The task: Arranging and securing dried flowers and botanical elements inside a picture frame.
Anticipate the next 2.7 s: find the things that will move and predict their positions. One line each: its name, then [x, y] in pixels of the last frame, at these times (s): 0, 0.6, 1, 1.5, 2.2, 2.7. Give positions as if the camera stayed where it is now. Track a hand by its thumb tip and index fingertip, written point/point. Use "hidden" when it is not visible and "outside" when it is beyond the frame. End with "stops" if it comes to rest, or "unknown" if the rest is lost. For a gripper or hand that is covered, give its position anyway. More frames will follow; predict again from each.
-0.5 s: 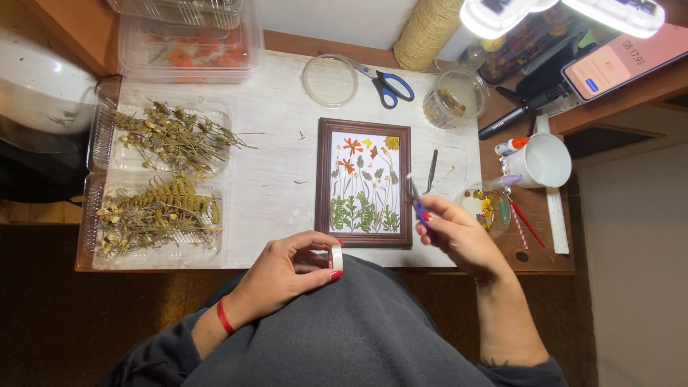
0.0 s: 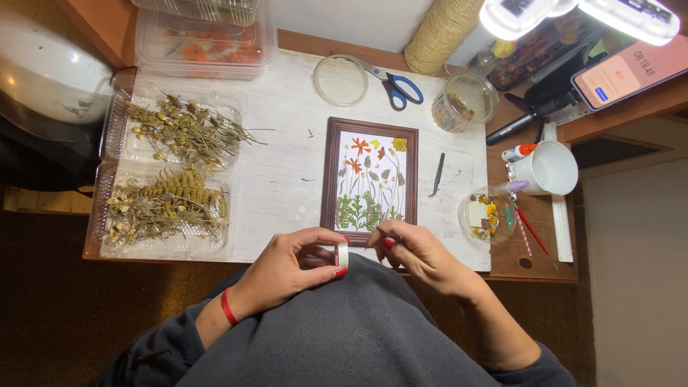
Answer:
white tape roll: [342, 256] [340, 254] [317, 232] [308, 232] [309, 228] [297, 216]
small purple-handled scissors: [382, 243] [375, 244] [365, 237] [348, 240] [340, 228] [349, 212]
left hand: [339, 272]/[347, 245] [336, 271]/[344, 242] [314, 250]/[323, 221] [301, 244]/[310, 214] [307, 245]/[311, 212] [298, 232]/[296, 201]
right hand: [384, 243]/[372, 243] [374, 250]/[380, 240] [361, 248]/[370, 230] [338, 251]/[349, 233] [325, 239]/[343, 222] [336, 223]/[350, 211]

